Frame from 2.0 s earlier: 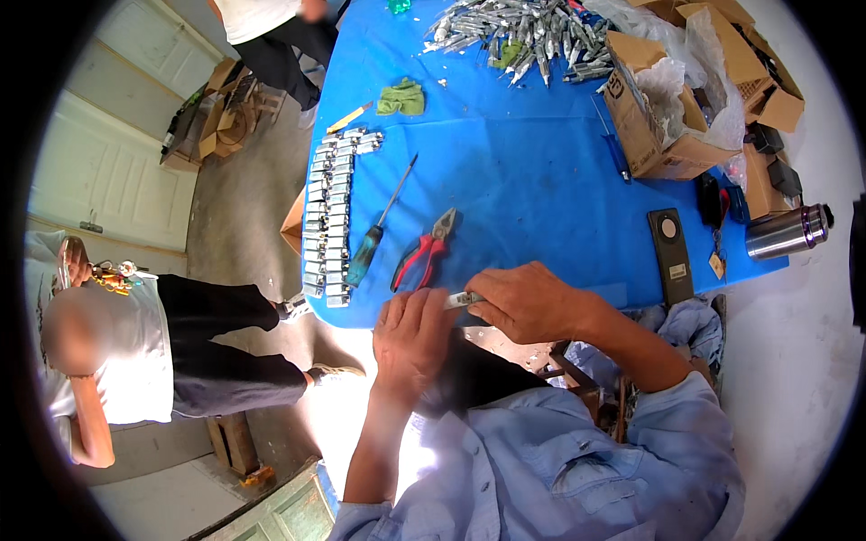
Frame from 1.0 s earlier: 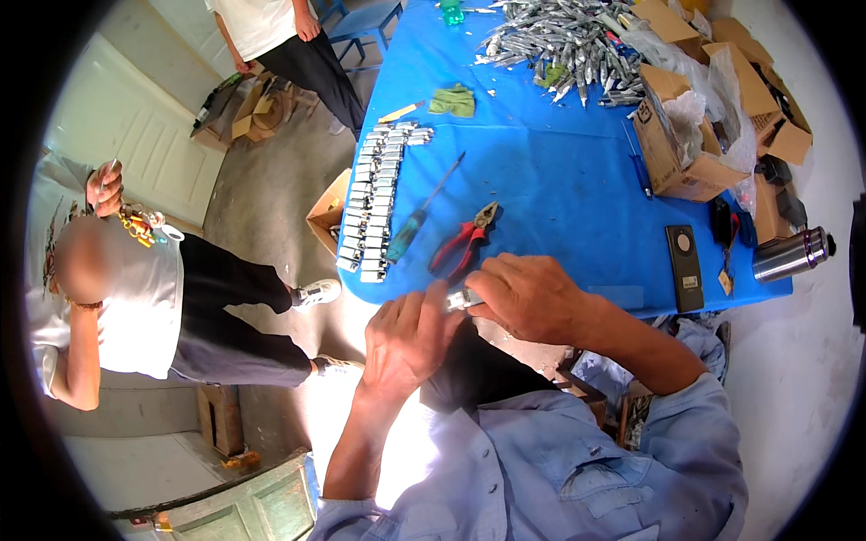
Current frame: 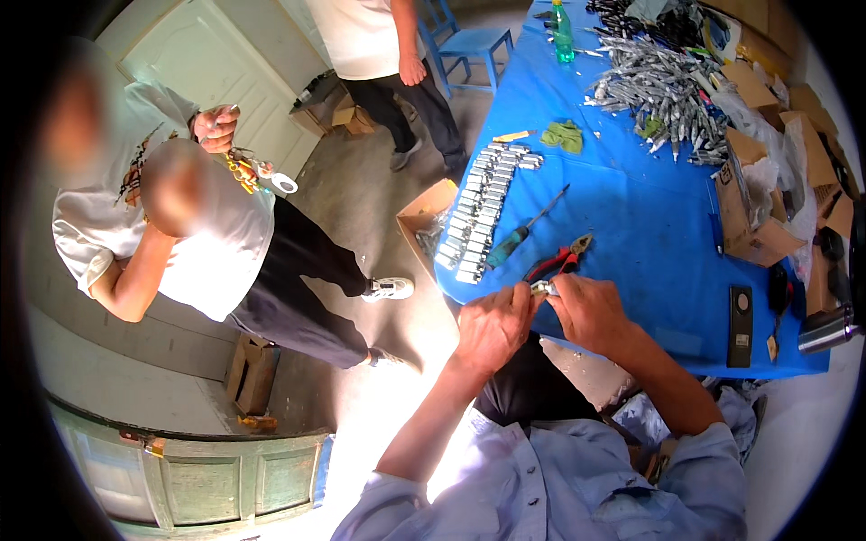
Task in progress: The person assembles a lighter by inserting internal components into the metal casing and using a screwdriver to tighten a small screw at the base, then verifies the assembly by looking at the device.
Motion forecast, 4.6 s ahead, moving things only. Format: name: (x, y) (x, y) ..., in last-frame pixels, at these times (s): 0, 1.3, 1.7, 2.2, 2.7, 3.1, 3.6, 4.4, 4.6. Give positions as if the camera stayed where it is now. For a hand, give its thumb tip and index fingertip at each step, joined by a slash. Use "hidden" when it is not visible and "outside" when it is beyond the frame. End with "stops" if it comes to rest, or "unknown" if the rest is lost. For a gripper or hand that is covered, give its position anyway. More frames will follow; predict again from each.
small silver metal lighter casing: (544, 288) (566, 295) (568, 310) (549, 374) (578, 359) (623, 295) (608, 225) (608, 217) (605, 218)
green-handled screwdriver: (522, 231) (522, 231) (522, 231) (522, 231) (522, 231) (522, 231) (522, 231) (528, 244) (534, 279)
small whitish cap piece: hidden (530, 286) (530, 296) (587, 297) hidden hidden hidden hidden hidden
left hand: (535, 297)/(517, 303) (549, 285)/(548, 294) (544, 298)/(542, 303) (596, 310)/(600, 295) (581, 352)/(580, 325) (518, 333)/(508, 320) (521, 280)/(514, 265) (517, 268)/(509, 252) (515, 306)/(510, 281)
right hand: (547, 300)/(558, 293) (563, 308)/(563, 298) (567, 322)/(570, 308) (543, 380)/(545, 371) (572, 365)/(570, 356) (611, 307)/(613, 294) (602, 233)/(603, 226) (604, 225)/(596, 218) (602, 226)/(594, 218)

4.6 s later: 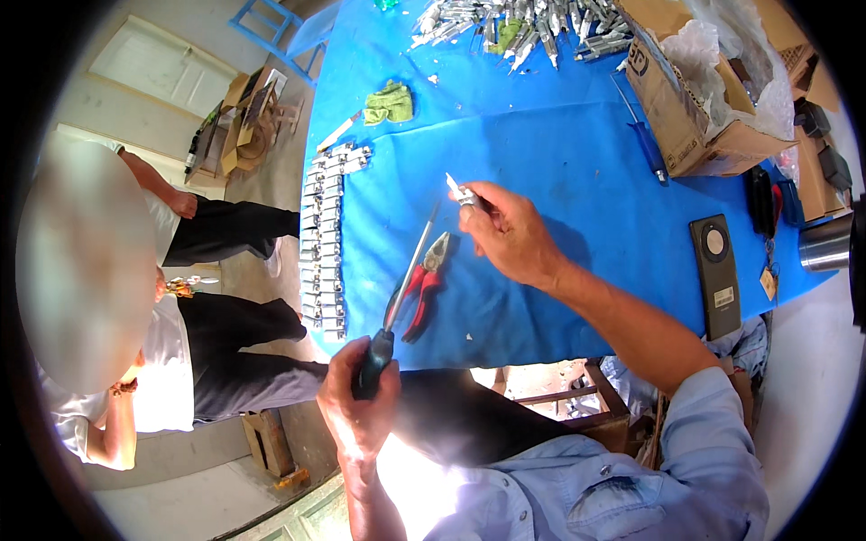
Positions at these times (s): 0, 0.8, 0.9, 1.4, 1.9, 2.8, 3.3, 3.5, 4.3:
small silver metal lighter casing: (467, 197) (458, 211) (458, 209) (475, 195) (472, 196) (478, 236) (476, 239) (477, 243) (487, 240)
green-handled screwdriver: (386, 333) (398, 340) (402, 338) (451, 325) (446, 314) (372, 298) (373, 283) (373, 283) (360, 310)
left hand: (382, 365)/(363, 343) (395, 370)/(380, 347) (401, 368)/(385, 346) (457, 351)/(439, 328) (450, 341)/(427, 318) (393, 326)/(370, 305) (425, 313)/(399, 281) (430, 315)/(404, 285) (360, 340)/(348, 327)
right hand: (464, 214)/(454, 203) (459, 222)/(462, 216) (459, 221)/(455, 212) (471, 199)/(466, 210) (465, 208)/(465, 214) (484, 239)/(484, 230) (483, 238)/(478, 232) (486, 241)/(483, 235) (476, 238)/(484, 218)

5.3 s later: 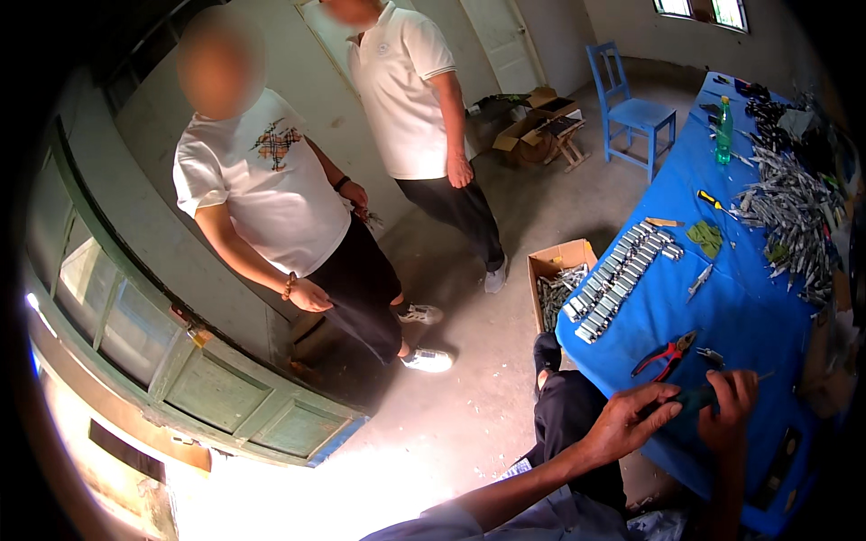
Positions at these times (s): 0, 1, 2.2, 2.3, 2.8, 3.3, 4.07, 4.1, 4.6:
green-handled screwdriver: (701, 398) (771, 388) (768, 379) (771, 374) (787, 342) (775, 310) (757, 304) (755, 304) (749, 303)
left hand: (674, 410)/(676, 390) (646, 443)/(644, 448) (661, 428)/(661, 421) (663, 421)/(664, 413) (680, 368)/(688, 349) (692, 362)/(698, 349) stops
right hand: (708, 396)/(714, 375) (744, 379)/(742, 375) (767, 379)/(775, 348) (776, 367)/(779, 342) (802, 315)/(787, 319) (801, 282)/(773, 281) (769, 277)/(757, 278) (767, 278)/(756, 278) (759, 279)/(749, 277)

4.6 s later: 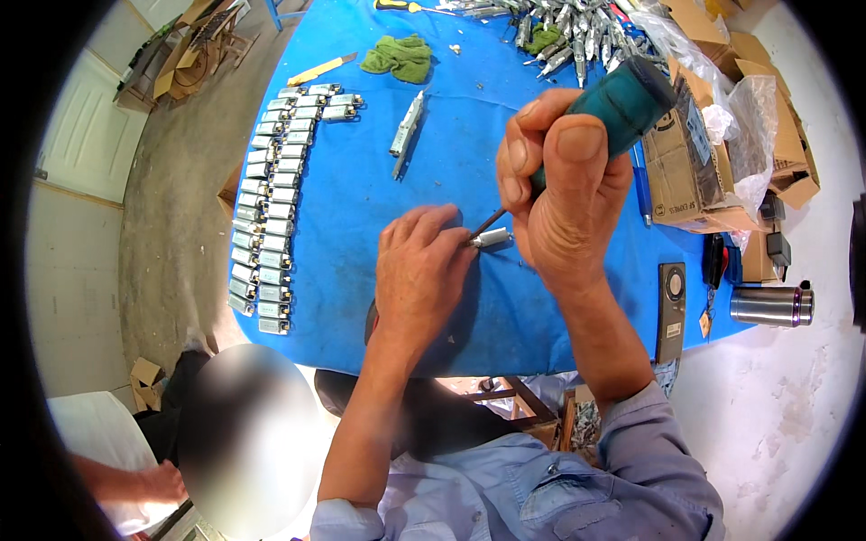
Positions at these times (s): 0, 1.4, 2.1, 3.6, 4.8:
small silver metal lighter casing: (492, 238) (485, 236) (503, 257) stops
green-handled screwdriver: (544, 176) (498, 104) (440, 116) (475, 174) (489, 180)
red-handled pliers: hidden hidden (414, 263) (294, 185) (423, 163)
left hand: (467, 251)/(464, 235) (472, 252)/(468, 223) (421, 322)/(380, 282) (313, 388)/(256, 246) (427, 314)/(396, 178)
right hand: (570, 129)/(523, 116) (424, 108)/(438, 101) (381, 135)/(412, 135) (409, 192)/(450, 186) (421, 195)/(451, 184)

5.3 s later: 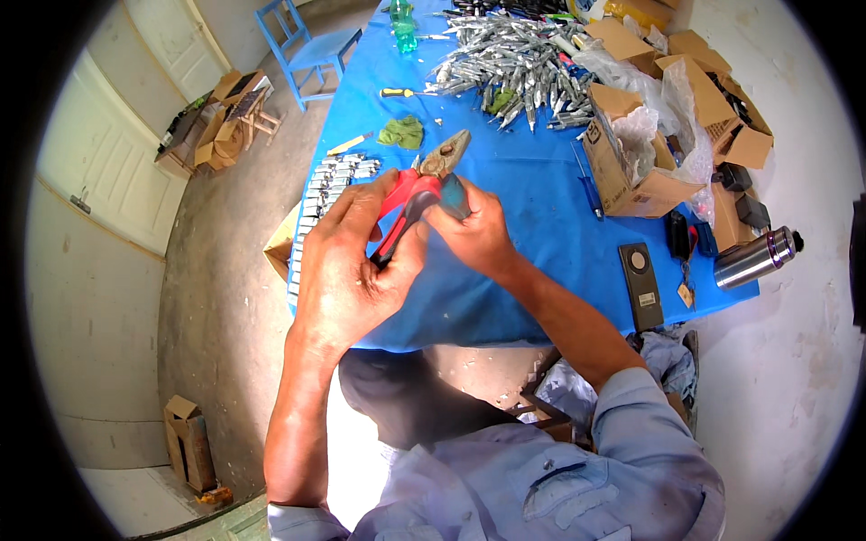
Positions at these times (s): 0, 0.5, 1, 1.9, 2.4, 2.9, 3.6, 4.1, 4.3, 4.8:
small silver metal lighter casing: (490, 264) (490, 264) (490, 264) (490, 264) (490, 264) (490, 264) (390, 325) (352, 376) (346, 381) (348, 385)
green-handled screwdriver: (453, 197) (464, 185) (470, 188) (494, 188) (502, 182) (564, 195) (475, 349) (375, 339) (358, 335) hidden
red-handled pliers: (421, 188) (413, 199) (357, 121) (302, 87) (383, 133) (404, 261) (410, 259) (410, 259) (410, 259) hidden
left hand: (413, 226)/(395, 175) (283, 206)/(256, 159) (352, 182)/(326, 122) (318, 163)/(278, 93) (402, 178)/(354, 120) (411, 280)/(388, 252) (393, 329)/(380, 309) (338, 395)/(325, 367) (330, 404)/(313, 374) (332, 411)/(329, 401)
right hand: (417, 205)/(427, 194) (430, 206)/(441, 201) (434, 202)/(443, 195) (455, 197)/(464, 195) (466, 188)/(478, 196) (585, 143)/(571, 183) (520, 355)/(479, 334) (424, 261)/(394, 311) (400, 251)/(370, 300) (395, 281)/(389, 306)

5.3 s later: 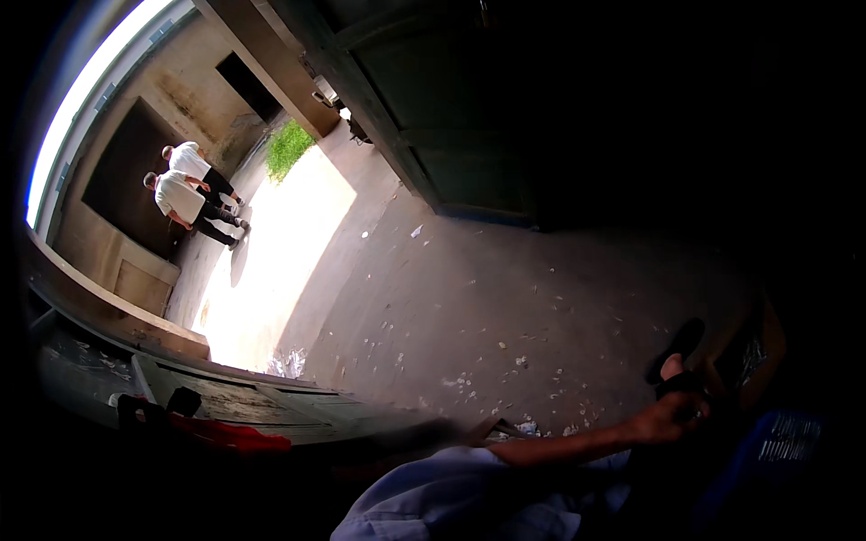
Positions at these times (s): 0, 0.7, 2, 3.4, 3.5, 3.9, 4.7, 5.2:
left hand: (698, 424)/(705, 413) (694, 426)/(699, 420) (643, 409)/(645, 408) (648, 423)/(650, 417) (650, 423)/(652, 417) (635, 419)/(637, 412) (635, 419)/(635, 414) (631, 424)/(632, 419)
right hand: (758, 511)/(750, 513) (710, 424)/(702, 419) (667, 413)/(654, 414) (673, 409)/(669, 403) (677, 405)/(671, 402) (648, 401)/(651, 397) (656, 399)/(652, 397) (649, 401)/(647, 403)

